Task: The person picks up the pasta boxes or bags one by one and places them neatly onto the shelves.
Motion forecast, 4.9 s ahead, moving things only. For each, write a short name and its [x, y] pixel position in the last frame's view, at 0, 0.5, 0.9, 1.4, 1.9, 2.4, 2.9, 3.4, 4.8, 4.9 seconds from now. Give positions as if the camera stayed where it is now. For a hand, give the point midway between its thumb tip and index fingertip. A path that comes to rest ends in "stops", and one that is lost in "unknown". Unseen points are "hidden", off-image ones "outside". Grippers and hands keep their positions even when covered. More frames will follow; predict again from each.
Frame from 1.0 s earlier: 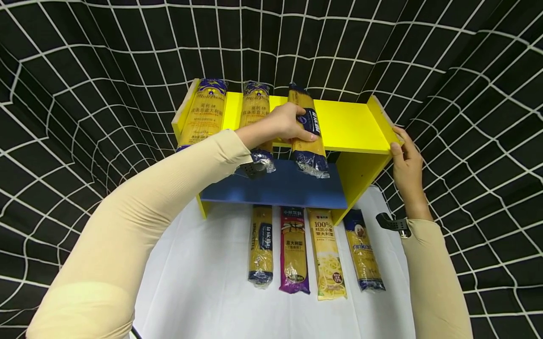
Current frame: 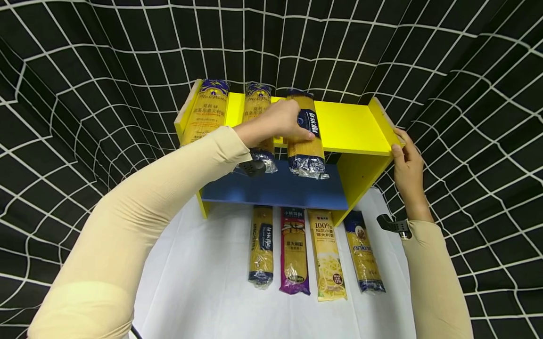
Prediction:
La Sicilia spaghetti bag with blue ends: [262, 246] [262, 246] [262, 246] [262, 246] [261, 245] [263, 245] [264, 245] [264, 245] [278, 256] [281, 259]
left hand: [309, 130] [321, 87] [315, 208] [285, 267] [267, 240] [269, 237] [271, 235] [274, 238] [288, 247] [291, 250]

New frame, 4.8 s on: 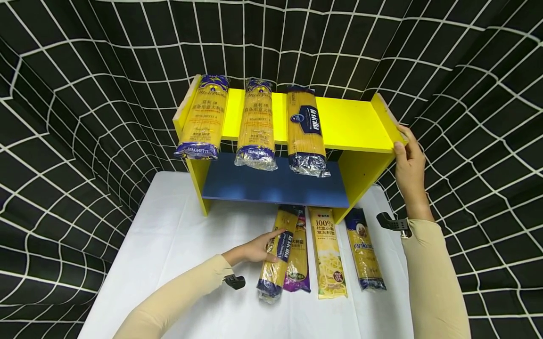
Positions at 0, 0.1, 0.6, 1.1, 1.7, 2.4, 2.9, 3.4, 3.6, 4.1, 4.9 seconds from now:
La Sicilia spaghetti bag with blue ends: [278, 254] [282, 257] [302, 255] [329, 250] [370, 191] [379, 134] [376, 142] [372, 142] stops
left hand: [288, 245] [292, 247] [313, 248] [338, 241] [383, 173] [390, 117] [386, 128] [383, 127] [380, 129] [376, 140] [384, 173]

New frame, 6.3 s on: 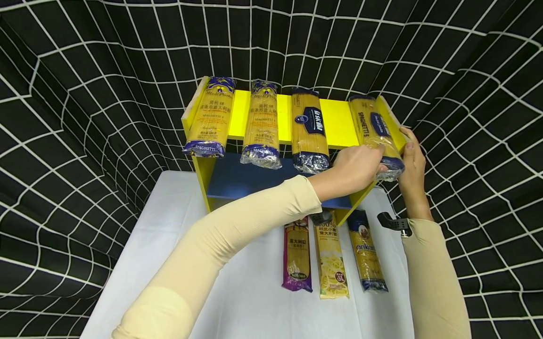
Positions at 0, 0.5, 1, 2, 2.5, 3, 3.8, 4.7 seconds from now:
left hand: [392, 161] [395, 158] [394, 168] [289, 240] [299, 239] [300, 244] [306, 244] [304, 248]

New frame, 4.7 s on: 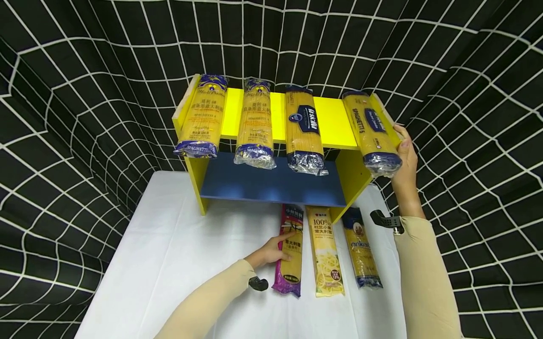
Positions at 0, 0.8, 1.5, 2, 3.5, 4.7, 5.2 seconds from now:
purple and red spaghetti bag: [290, 250] [291, 259] [290, 254] [260, 228] [215, 200] [216, 197] [216, 191]
left hand: [299, 246] [300, 255] [298, 249] [267, 225] [220, 203] [217, 215] [213, 212]

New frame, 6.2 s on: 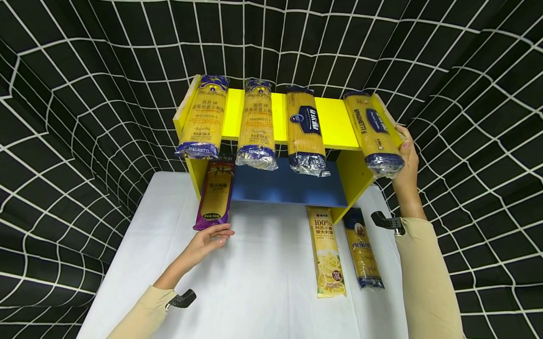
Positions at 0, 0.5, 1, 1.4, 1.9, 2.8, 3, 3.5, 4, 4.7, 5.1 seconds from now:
left hand: [233, 233] [231, 222] [232, 219] [232, 219] [237, 226] [240, 212] [208, 166] [180, 117] [185, 119] stops
right hand: [408, 133] [407, 132] [407, 132] [407, 133] [407, 132] [407, 133] [407, 133] [407, 132] [407, 133] [406, 137] [385, 184]

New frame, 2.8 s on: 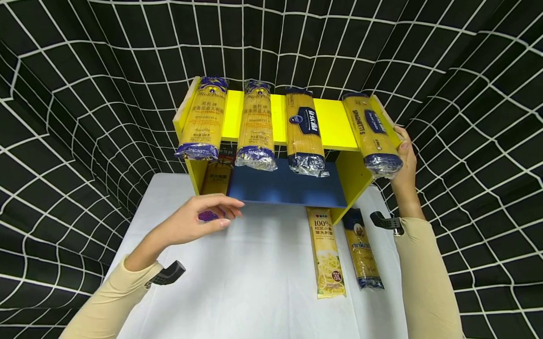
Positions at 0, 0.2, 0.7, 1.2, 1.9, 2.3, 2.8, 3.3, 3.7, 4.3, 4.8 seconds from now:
pale yellow 100% pasta bag: [326, 252] [326, 252] [326, 252] [326, 252] [326, 252] [326, 252] [326, 252] [324, 252] [324, 251] [324, 252] [319, 264]
left hand: [240, 212] [208, 167] [180, 119] [185, 120] stops
right hand: [405, 133] [405, 134] [405, 133] [405, 133] [404, 138] [383, 184] [340, 236] [331, 248] [329, 245] [331, 248] [325, 261]

